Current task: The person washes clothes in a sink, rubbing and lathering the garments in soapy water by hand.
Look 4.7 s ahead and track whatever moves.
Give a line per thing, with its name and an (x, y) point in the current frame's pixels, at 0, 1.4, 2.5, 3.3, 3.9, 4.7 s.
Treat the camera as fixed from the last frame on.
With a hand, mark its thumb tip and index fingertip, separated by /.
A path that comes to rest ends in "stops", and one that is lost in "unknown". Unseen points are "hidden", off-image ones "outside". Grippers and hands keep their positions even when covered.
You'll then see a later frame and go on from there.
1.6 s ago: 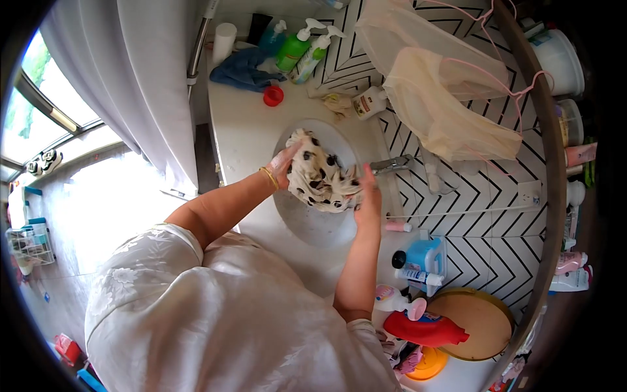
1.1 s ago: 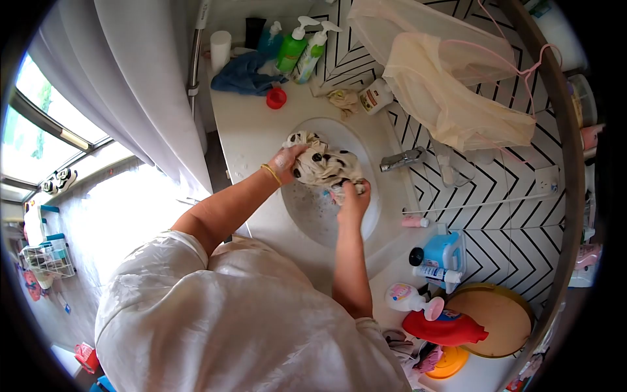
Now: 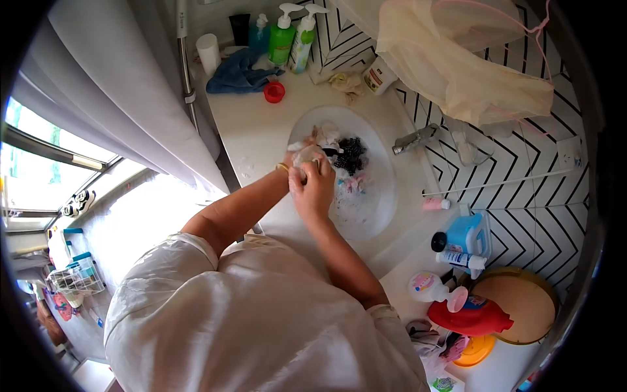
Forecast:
cream garment with black polka dots: (310, 157) (272, 148) (272, 146) (311, 149) (325, 173) (341, 171)
left hand: (310, 155)/(316, 151) (256, 130)/(255, 127) (252, 128)/(250, 126) (296, 124)/(313, 133) (337, 148)/(338, 150) (339, 173)/(339, 156)
right hand: (309, 167)/(316, 162) (269, 103)/(272, 94) (286, 164)/(292, 140) (310, 164)/(318, 153) (339, 164)/(347, 159) (363, 175)/(359, 165)

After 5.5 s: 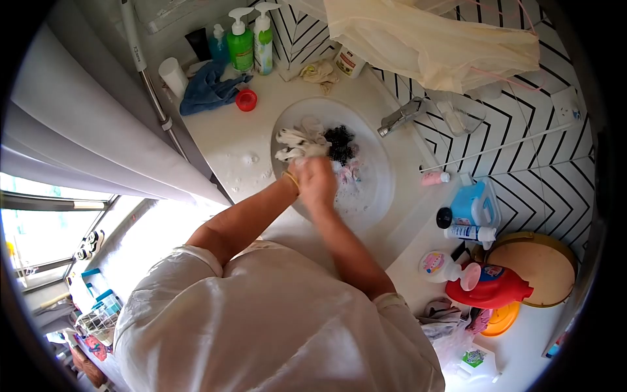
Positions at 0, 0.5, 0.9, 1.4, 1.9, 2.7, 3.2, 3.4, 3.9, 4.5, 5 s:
cream garment with black polka dots: (302, 146) (323, 152) (322, 165) (330, 173) (316, 172) (325, 182) (317, 170) (320, 171) stops
left hand: (320, 159)/(319, 151) (312, 132)/(324, 136) (310, 133)/(321, 134) (326, 156)/(338, 151) (311, 144)/(324, 154) (329, 188)/(327, 179) (308, 196)/(312, 180) (323, 179)/(322, 178) (320, 163)/(324, 168) (319, 172)/(314, 181) (322, 168)/(326, 174)
right hand: (309, 160)/(314, 164) (352, 185)/(376, 157) (355, 191)/(360, 192) (362, 165)/(356, 163) (326, 177)/(336, 170) (343, 179)/(337, 183) (330, 187)/(336, 181) (336, 176)/(337, 174) (331, 171)/(338, 169) (327, 194)/(335, 188) (334, 169)/(339, 170)

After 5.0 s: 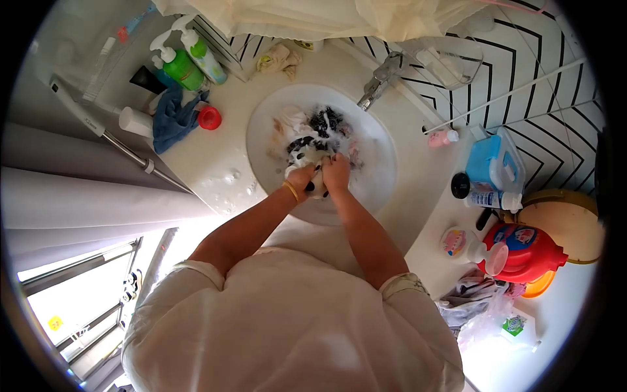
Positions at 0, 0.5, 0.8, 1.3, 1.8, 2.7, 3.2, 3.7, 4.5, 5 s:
cream garment with black polka dots: (312, 167) (318, 172) (315, 172) (312, 166) (313, 160) (310, 158) (312, 171) (304, 166) (317, 176) (296, 167)
left hand: (311, 161)/(319, 165) (320, 165)/(320, 167) (307, 164)/(308, 174) (313, 158)/(318, 160) (310, 147)/(313, 140) (297, 166)/(309, 140) (307, 172)/(313, 173) (305, 157)/(320, 165) (309, 167)/(315, 173) (299, 159)/(310, 166)
right hand: (324, 159)/(330, 158) (331, 169)/(334, 167) (325, 181)/(331, 178) (324, 158)/(328, 161) (329, 160)/(328, 159) (340, 169)/(328, 170) (342, 178)/(355, 169) (311, 174)/(313, 163) (333, 166)/(336, 166) (296, 179)/(300, 177)

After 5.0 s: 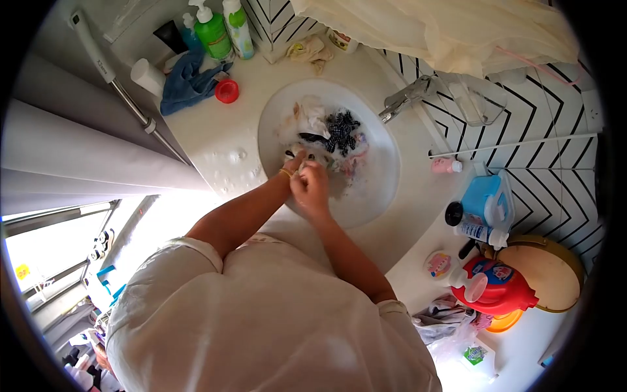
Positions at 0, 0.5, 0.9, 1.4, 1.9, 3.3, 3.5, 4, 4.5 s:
cream garment with black polka dots: (305, 161) (332, 181) (315, 180) (362, 197) (332, 178) (287, 181) (244, 194) (223, 164) (296, 167)
left hand: (307, 153)/(315, 162) (329, 183)/(327, 167) (308, 173)/(313, 160) (341, 207)/(358, 193) (298, 164)/(295, 164) (268, 158)/(265, 158) (219, 169)/(215, 170) (206, 138)/(197, 138) (286, 143)/(279, 137)
right hand: (305, 173)/(308, 172) (353, 163)/(343, 165) (327, 191)/(324, 185) (387, 206)/(386, 187) (312, 173)/(319, 160) (293, 192)/(300, 172) (261, 213)/(262, 197) (238, 177)/(232, 167) (305, 166)/(307, 158)

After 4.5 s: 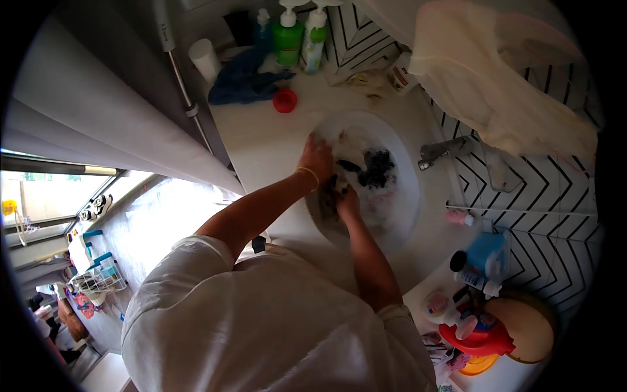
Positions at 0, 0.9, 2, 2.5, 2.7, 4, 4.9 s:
cream garment with black polka dots: (330, 191) (345, 187) (350, 205) (349, 199) (337, 204) (354, 199) (346, 182)
left hand: (328, 167)/(323, 159) (349, 176)/(352, 181) (354, 173)/(358, 183) (347, 175)/(345, 177) (335, 174)/(333, 176) (348, 178)/(348, 185) (346, 170)/(358, 173)
right hand: (338, 192)/(341, 184) (347, 184)/(355, 180) (373, 179)/(373, 183) (368, 188)/(369, 190) (351, 203)/(357, 196) (353, 212)/(358, 206) (356, 204)/(361, 196)

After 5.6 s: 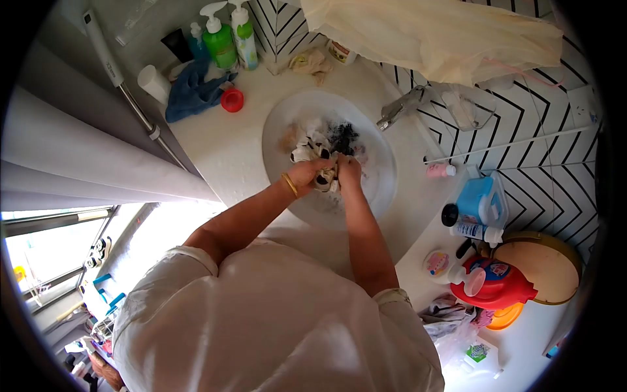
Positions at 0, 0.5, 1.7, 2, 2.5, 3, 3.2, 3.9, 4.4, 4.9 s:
cream garment with black polka dots: (319, 167) (325, 166) (314, 172) (318, 181) (308, 174) (305, 167) (309, 178) (306, 175) (315, 180) (306, 172)
left hand: (329, 163)/(332, 158) (308, 161)/(314, 153) (317, 156)/(324, 158) (334, 171)/(328, 171) (301, 157)/(308, 161) (310, 162)/(315, 163) (318, 184)/(318, 171) (311, 158)/(320, 165) (315, 165)/(320, 166) (286, 156)/(300, 158)
right hand: (337, 157)/(336, 159) (354, 171)/(349, 168) (322, 164)/(328, 168) (332, 170)/(337, 172) (322, 178)/(325, 173) (311, 166)/(318, 164) (320, 163)/(328, 163) (319, 161)/(326, 165) (329, 162)/(332, 166) (317, 172)/(321, 171)

